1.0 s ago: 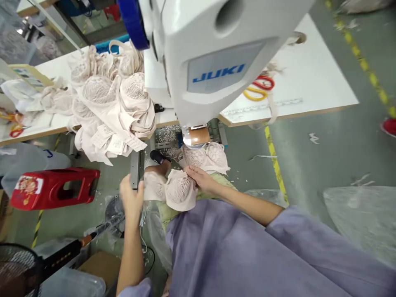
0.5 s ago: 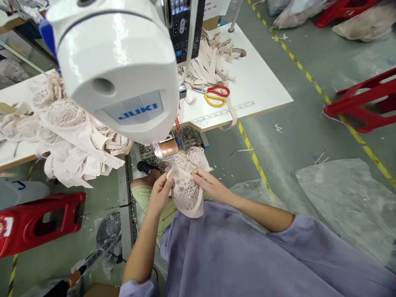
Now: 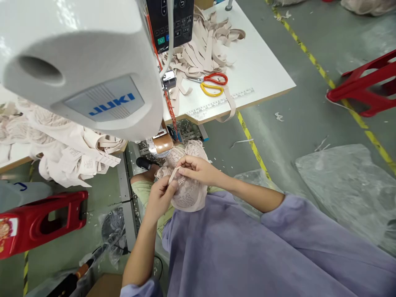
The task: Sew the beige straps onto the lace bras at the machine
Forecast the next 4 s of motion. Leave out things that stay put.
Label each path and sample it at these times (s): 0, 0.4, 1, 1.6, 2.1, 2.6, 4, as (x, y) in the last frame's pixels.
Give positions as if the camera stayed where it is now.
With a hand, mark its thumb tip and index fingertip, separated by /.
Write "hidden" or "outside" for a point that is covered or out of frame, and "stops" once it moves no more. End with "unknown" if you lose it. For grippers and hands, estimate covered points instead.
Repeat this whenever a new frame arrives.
beige lace bra piece: (187, 190) (189, 188) (192, 189) (200, 188) (198, 189) (193, 187) (191, 176)
beige strap: hidden hidden hidden hidden hidden (181, 82) (175, 155)
left hand: (175, 182)/(172, 192) (178, 183)/(174, 194) (177, 183)/(173, 193) (188, 172)/(186, 182) (184, 168)/(182, 180) (179, 168)/(176, 179) (173, 174)/(171, 168)
right hand: (178, 171)/(176, 169) (178, 170)/(180, 173) (182, 164)/(181, 172) (208, 111)/(205, 109) (213, 44)/(216, 44) (184, 87)/(184, 88) (173, 159)/(171, 165)

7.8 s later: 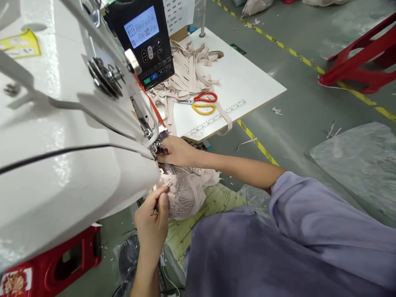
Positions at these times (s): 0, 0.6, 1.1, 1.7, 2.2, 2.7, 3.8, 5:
beige lace bra piece: (183, 195) (185, 192) (184, 185) (185, 188) (185, 186) (186, 186) (188, 183) (183, 186)
left hand: (162, 195)/(166, 189) (169, 197)/(168, 186) (186, 192)/(167, 179) (185, 197)/(173, 181) (185, 196)/(174, 180) (181, 192)/(171, 176) (181, 189)/(170, 172) (172, 183)/(155, 178)
right hand: (156, 157)/(157, 154) (160, 157)/(161, 155) (160, 159)/(162, 158) (163, 160)/(169, 160) (162, 158)/(166, 158) (161, 156)/(161, 155) (161, 154)/(160, 153) (173, 167)/(172, 162)

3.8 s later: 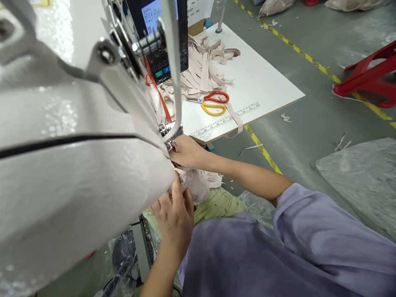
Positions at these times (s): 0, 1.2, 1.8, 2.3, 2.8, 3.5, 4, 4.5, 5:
beige lace bra piece: (194, 185) (188, 187) (194, 190) (217, 206) (218, 214) (212, 219) (209, 223) (208, 227) (174, 229)
beige strap: hidden (171, 176) (174, 171) (195, 192) (194, 200) (191, 201) (188, 207) (186, 211) (122, 223)
left hand: (186, 190)/(177, 172) (176, 182)/(158, 176) (181, 181)/(158, 174) (181, 209)/(179, 202) (180, 214)/(181, 207) (172, 211)/(177, 209) (170, 210)/(180, 209) (169, 205)/(192, 201) (108, 212)/(114, 222)
right hand: (168, 152)/(167, 150) (180, 166)/(179, 160) (177, 177)/(179, 162) (204, 189)/(202, 189) (207, 202)/(202, 200) (201, 209)/(197, 207) (197, 217)/(192, 213) (193, 224)/(190, 221) (196, 219)/(201, 220)

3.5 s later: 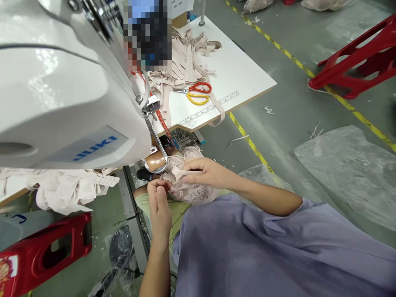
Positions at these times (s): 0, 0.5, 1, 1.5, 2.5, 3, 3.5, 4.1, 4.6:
beige lace bra piece: (193, 189) (191, 193) (190, 197) (161, 204) (170, 198) (178, 191) (185, 185) (190, 190) (188, 193)
beige strap: (174, 177) (173, 182) (171, 186) (113, 201) (93, 235) hidden hidden hidden (202, 165)
left hand: (158, 187)/(164, 186) (156, 186)/(167, 187) (156, 182)/(177, 179) (98, 193)/(104, 200) (30, 249)/(44, 247) (170, 161)/(169, 152) (177, 198)/(182, 199) (167, 181)/(169, 179) (155, 187)/(157, 191)
right hand: (182, 180)/(180, 181) (179, 188)/(176, 187) (177, 195)/(175, 194) (183, 196)/(187, 199) (185, 172)/(191, 172) (172, 201)/(170, 200) (183, 165)/(183, 169) (191, 178)/(194, 180) (201, 170)/(201, 167)

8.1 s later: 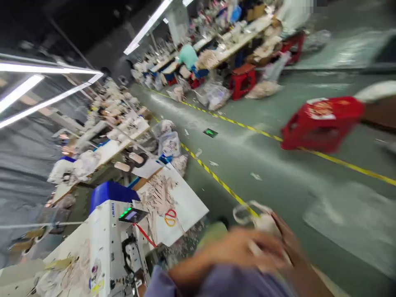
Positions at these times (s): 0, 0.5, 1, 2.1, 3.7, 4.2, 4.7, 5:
beige lace bra piece: hidden (280, 173) (335, 154) hidden hidden hidden hidden hidden
beige strap: hidden (276, 146) (363, 134) hidden hidden hidden hidden hidden

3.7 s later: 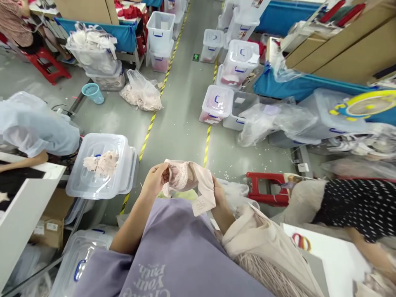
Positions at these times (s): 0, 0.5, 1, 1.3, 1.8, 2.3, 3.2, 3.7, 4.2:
beige lace bra piece: (191, 181) (174, 103) (129, 81) (90, 72) (62, 75) (25, 78) outside outside outside
beige strap: (183, 162) (123, 114) (88, 85) (73, 73) hidden hidden hidden hidden hidden
stack of beige lace bra pieces: (272, 256) (212, 97) (179, 67) (137, 43) (86, 28) (45, 21) outside outside outside
right hand: (207, 173)/(203, 174) (179, 91)/(175, 95) (139, 73)/(141, 80) (109, 61)/(113, 69) (65, 48)/(69, 56) (30, 43)/(36, 50) outside outside outside

